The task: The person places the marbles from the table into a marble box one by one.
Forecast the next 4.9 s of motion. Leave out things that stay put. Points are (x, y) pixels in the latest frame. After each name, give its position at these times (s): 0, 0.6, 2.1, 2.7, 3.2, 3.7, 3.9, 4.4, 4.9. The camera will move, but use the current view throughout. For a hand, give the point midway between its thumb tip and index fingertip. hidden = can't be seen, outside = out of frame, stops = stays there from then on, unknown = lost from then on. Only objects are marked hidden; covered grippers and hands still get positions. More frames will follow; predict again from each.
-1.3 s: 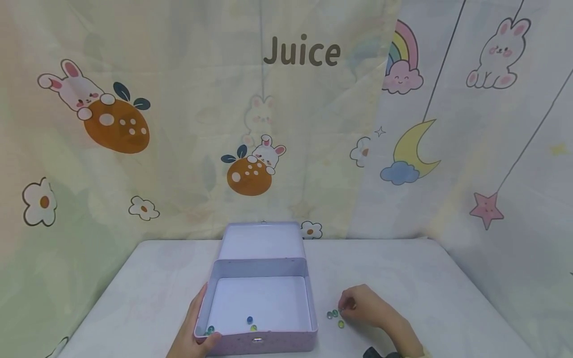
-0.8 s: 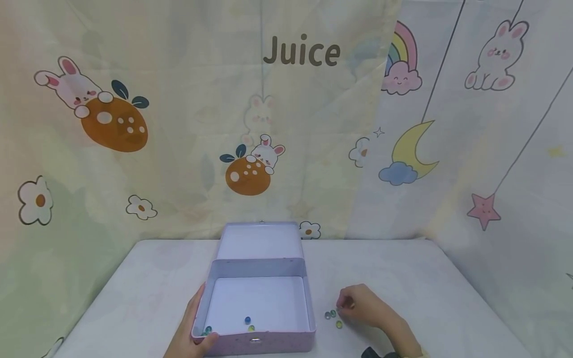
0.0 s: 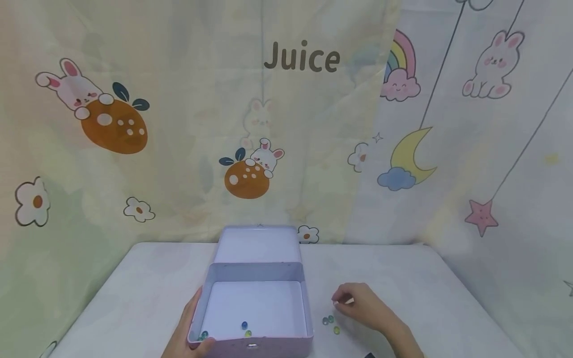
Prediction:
clear glass marble: (335, 302) (329, 291) (268, 284) (277, 292) (235, 297) stops
right hand: (335, 306) (325, 289) (266, 288) (272, 295) (269, 286) (295, 277) (310, 282) (334, 303) (340, 321)

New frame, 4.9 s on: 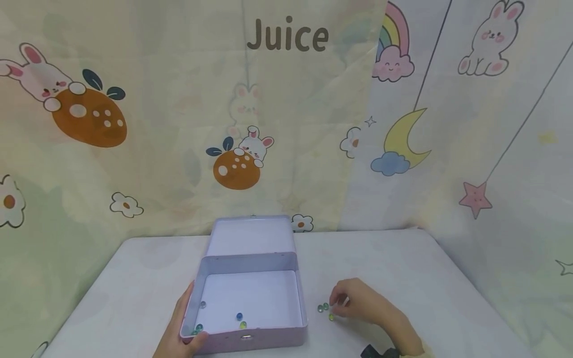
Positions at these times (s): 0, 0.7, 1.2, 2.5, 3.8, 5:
yellow glass marble: (332, 317) (332, 318) (330, 316) (326, 316) (326, 313) (328, 297)
right hand: (334, 312) (335, 320) (334, 320) (329, 321) (330, 315) (332, 299)

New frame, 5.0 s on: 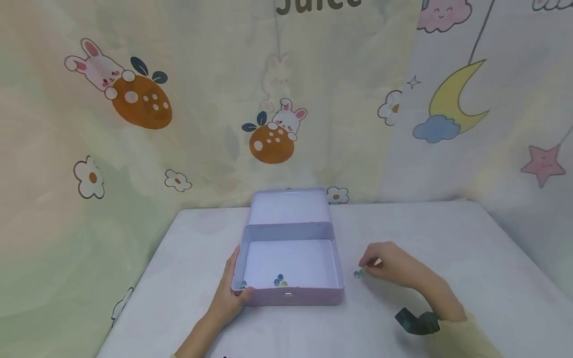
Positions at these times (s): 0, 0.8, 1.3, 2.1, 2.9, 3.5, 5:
yellow glass marble: (363, 268) (347, 247) (323, 241) (304, 249) (297, 254) (296, 253) hidden
right hand: (367, 271) (352, 252) (326, 245) (308, 251) (302, 256) (300, 253) (355, 258)

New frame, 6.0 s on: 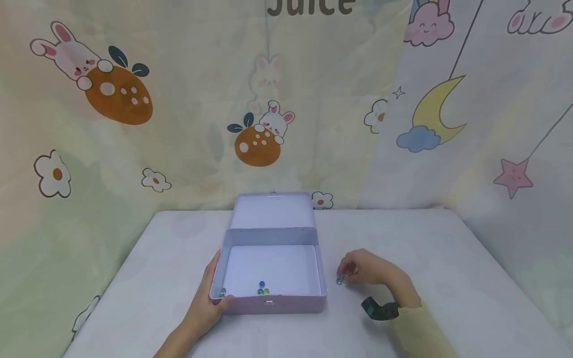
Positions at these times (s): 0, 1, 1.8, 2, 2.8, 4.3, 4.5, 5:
green glass marble: (345, 277) (342, 277) (340, 275) (339, 274) (337, 262) (298, 247) (291, 250) (284, 256)
right hand: (346, 281) (345, 281) (343, 280) (342, 279) (339, 267) (301, 250) (295, 253) (290, 257)

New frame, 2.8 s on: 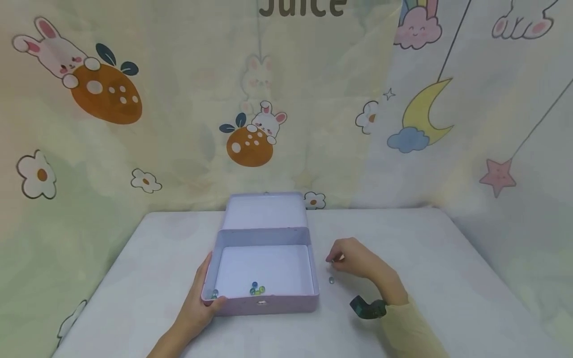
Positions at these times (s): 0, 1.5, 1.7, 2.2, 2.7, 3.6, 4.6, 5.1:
green glass marble: (329, 262) (291, 247) (283, 250) (277, 256) (274, 264) (272, 267) (214, 299) (214, 299)
right hand: (332, 267) (294, 250) (288, 253) (283, 257) (280, 265) (276, 268) (308, 251) (327, 269)

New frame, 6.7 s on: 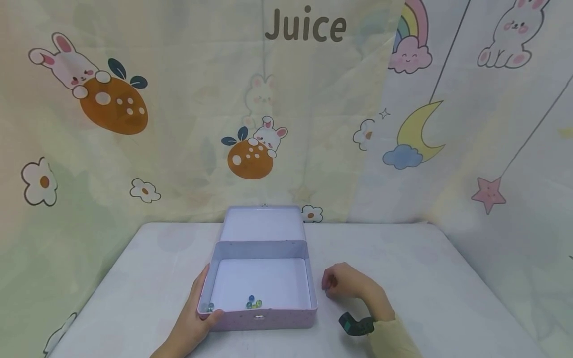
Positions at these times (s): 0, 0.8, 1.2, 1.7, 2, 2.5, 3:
blue-gray glass marble: (326, 290) (324, 286) (322, 282) (323, 269) (322, 262) (307, 251) (288, 255)
right hand: (327, 294) (326, 290) (324, 284) (324, 271) (323, 265) (308, 255) (290, 259)

